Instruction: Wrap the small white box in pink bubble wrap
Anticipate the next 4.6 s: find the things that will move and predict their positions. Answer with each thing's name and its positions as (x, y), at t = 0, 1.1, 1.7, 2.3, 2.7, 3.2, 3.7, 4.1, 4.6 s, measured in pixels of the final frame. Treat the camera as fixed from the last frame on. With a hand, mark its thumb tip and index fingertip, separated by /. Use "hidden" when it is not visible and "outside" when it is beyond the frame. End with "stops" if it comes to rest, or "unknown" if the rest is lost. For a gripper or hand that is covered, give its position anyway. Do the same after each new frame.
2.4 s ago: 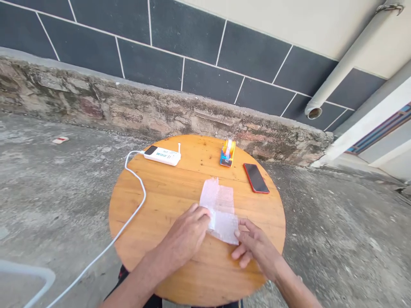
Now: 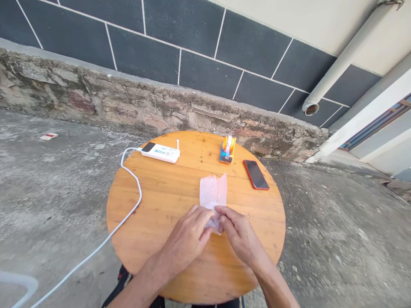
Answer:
left hand: (208, 226)/(218, 224) (213, 218)/(214, 225) (207, 221)/(212, 224) stops
right hand: (223, 216)/(215, 210) (220, 222)/(208, 203) (229, 211)/(220, 201) (224, 192)/(217, 193) (220, 191)/(214, 194) (213, 196)/(208, 199) (228, 209)/(218, 202) (219, 237)/(215, 208) (217, 228)/(214, 216)

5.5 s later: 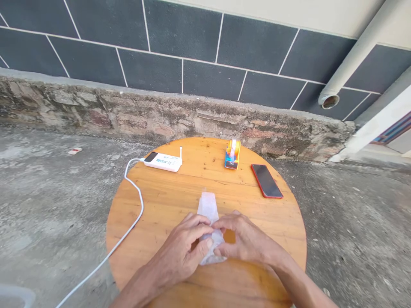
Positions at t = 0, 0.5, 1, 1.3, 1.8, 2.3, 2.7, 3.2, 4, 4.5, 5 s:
pink bubble wrap sheet: (209, 226) (208, 229) (207, 228) (207, 225) (207, 224) (208, 219) (209, 216) (207, 232) (205, 233) (207, 236) (208, 238)
small white box with red logo: hidden (210, 239) (209, 238) (209, 235) (209, 230) (208, 225) (210, 218) (207, 233) (204, 234) (205, 237) (206, 240)
left hand: (209, 240)/(222, 238) (209, 261)/(216, 226) (203, 250)/(217, 232) (205, 248)/(216, 232) (202, 224)/(210, 216) (202, 219)/(206, 203) (201, 211)/(206, 204) (198, 226)/(204, 224) (196, 229)/(201, 223) (198, 232)/(204, 225) (199, 232)/(199, 213)
right hand: (218, 250)/(211, 239) (213, 236)/(209, 236) (211, 233)/(208, 230) (214, 256)/(207, 225) (214, 243)/(204, 227) (209, 226)/(209, 221) (209, 213)/(213, 206) (206, 227)/(207, 227) (210, 202)/(205, 205) (217, 209)/(215, 215) (216, 220)/(212, 223)

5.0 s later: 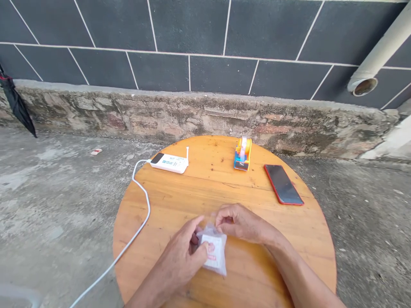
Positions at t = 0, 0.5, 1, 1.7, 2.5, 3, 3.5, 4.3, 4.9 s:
small white box with red logo: (212, 252) (213, 251) (213, 251) (212, 251) (211, 261) (212, 259) (213, 251) stops
left hand: (203, 243)/(204, 219) (205, 243)/(211, 219) (203, 243)/(215, 223) (205, 243)/(217, 230) (203, 259)/(215, 244) (204, 256)/(217, 242) (206, 244)/(214, 237) (206, 242)/(208, 229) (210, 250)/(213, 241)
right hand: (223, 229)/(218, 233) (221, 228)/(215, 225) (219, 228)/(212, 226) (221, 208)/(211, 210) (218, 207)/(220, 220) (213, 210)/(208, 203) (213, 211)/(208, 205) (218, 224)/(208, 220) (221, 224)/(212, 222)

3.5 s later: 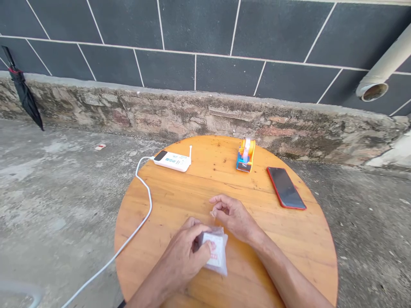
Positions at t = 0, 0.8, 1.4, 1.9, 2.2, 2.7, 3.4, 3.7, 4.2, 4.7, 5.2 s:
pink bubble wrap sheet: (215, 250) (214, 252) (214, 251) (212, 250) (211, 252) (213, 246) (217, 237) (222, 228) (221, 227) (222, 229) (221, 232)
small white box with red logo: (213, 251) (212, 249) (212, 249) (211, 246) (210, 248) (213, 242) (218, 235) (223, 226) (222, 226) (223, 226) (223, 230)
left hand: (206, 244)/(214, 237) (207, 241)/(209, 229) (210, 249)/(214, 241) (212, 258)/(214, 241) (212, 258)/(210, 242) (211, 254)/(205, 223) (217, 245)/(213, 216) (221, 238)/(218, 203) (218, 237)/(223, 199) (212, 244)/(214, 200) (203, 251)/(210, 202)
right hand: (215, 211)/(210, 204) (220, 224)/(210, 220) (222, 225)/(214, 222) (219, 226)/(211, 226) (218, 231)/(213, 240) (251, 247)/(241, 219) (231, 246)/(225, 216) (234, 238)/(231, 209) (230, 236)/(222, 212) (226, 248)/(231, 209) (232, 251)/(237, 207)

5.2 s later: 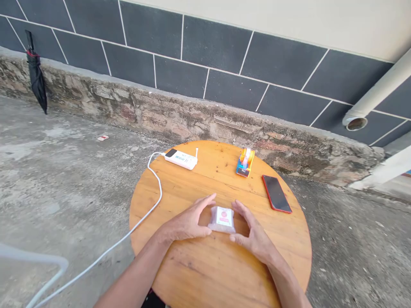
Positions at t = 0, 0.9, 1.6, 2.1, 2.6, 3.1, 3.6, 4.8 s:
left hand: (207, 232)/(215, 195) (207, 221)/(218, 196) (203, 220)/(214, 193) (204, 221)/(215, 194) (204, 222)/(217, 195) (205, 223)/(217, 196) (202, 219)/(214, 192) (203, 217)/(217, 195)
right hand: (230, 235)/(236, 202) (227, 229)/(232, 204) (224, 232)/(232, 203) (225, 230)/(231, 204) stops

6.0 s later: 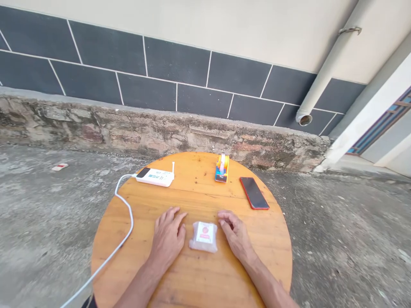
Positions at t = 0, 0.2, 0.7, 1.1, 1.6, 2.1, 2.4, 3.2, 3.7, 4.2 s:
left hand: (180, 225)/(187, 216) (179, 225)/(186, 218) (184, 224)/(189, 220) (195, 255)/(200, 213) (195, 250)/(201, 211) (197, 253)/(200, 210) (191, 248)/(198, 209) (192, 249)/(200, 211) stops
right hand: (222, 220)/(218, 218) (222, 220)/(218, 221) (223, 221)/(219, 223) (217, 240)/(217, 216) (209, 247)/(211, 217) (211, 244)/(212, 217) (219, 226)/(217, 220) (205, 231)/(206, 225) (207, 223)/(206, 229) (208, 219)/(207, 225)

